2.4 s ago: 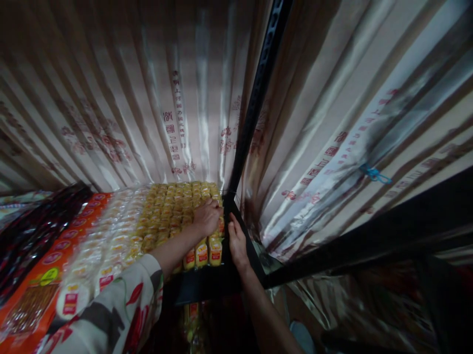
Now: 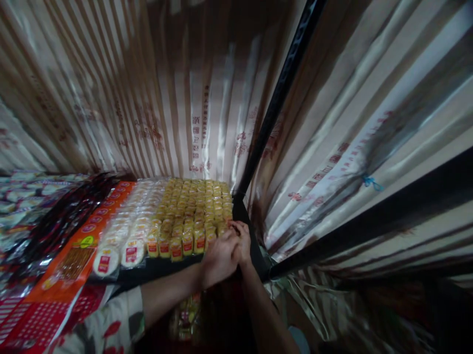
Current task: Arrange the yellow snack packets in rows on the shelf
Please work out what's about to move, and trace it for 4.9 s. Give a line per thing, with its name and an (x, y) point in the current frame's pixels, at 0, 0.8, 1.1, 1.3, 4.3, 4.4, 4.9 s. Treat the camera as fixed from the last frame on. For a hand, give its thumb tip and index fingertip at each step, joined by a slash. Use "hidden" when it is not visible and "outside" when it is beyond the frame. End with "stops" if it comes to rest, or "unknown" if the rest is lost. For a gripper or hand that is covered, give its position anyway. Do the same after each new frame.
left hand: (236, 244)/(240, 247) (229, 271)/(226, 247) (227, 269)/(225, 246) (227, 270)/(225, 247) (202, 320)/(206, 320) (202, 320)/(207, 319) unknown

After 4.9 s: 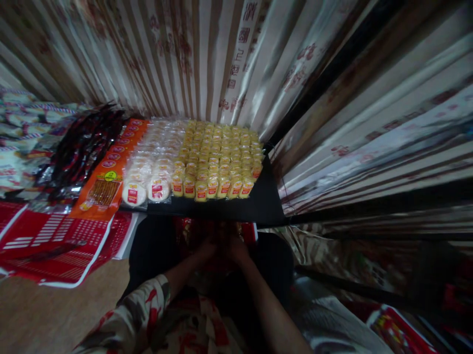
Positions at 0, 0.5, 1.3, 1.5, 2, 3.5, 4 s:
yellow snack packet: hidden (227, 232) (253, 224) (267, 214) (263, 180) (257, 179) (259, 173)
right hand: (224, 241)/(222, 242) (224, 246)/(223, 235) (256, 231)/(258, 220) (272, 219)/(272, 203) (266, 184)/(267, 174) (259, 185)/(259, 182) (274, 166)/(265, 160)

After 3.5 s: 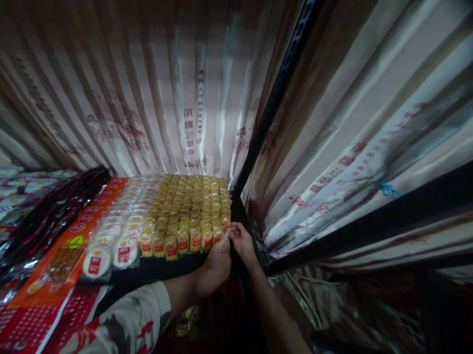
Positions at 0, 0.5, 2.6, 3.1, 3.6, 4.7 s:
right hand: (229, 232)/(230, 229) (236, 212)/(232, 205) (207, 304)/(205, 298) (208, 297)/(206, 295) (204, 307)/(202, 298) (233, 273)/(235, 256)

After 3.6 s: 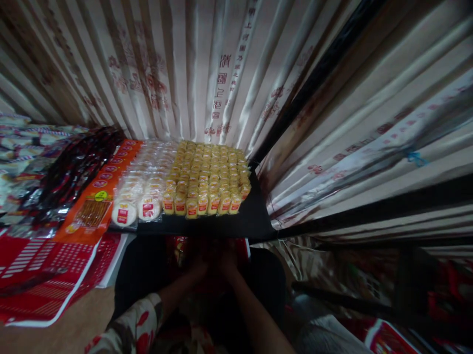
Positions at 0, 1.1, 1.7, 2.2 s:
yellow snack packet: hidden (254, 226) (247, 201) (248, 195)
left hand: (214, 256)/(213, 250) (250, 223)/(255, 212) (241, 195)/(247, 197) (248, 208)/(249, 205)
right hand: (216, 257)/(213, 251) (255, 232)/(255, 220) (249, 205)/(251, 198) (246, 204)/(247, 195)

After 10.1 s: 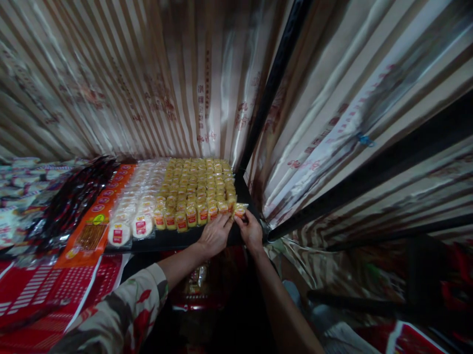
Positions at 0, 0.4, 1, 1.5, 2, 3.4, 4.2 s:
right hand: (237, 216)/(241, 210) (236, 214)/(238, 208) (234, 216)/(235, 205) (235, 219)/(232, 209) (247, 197)/(238, 191) (241, 168)/(226, 170) (235, 164)/(224, 165)

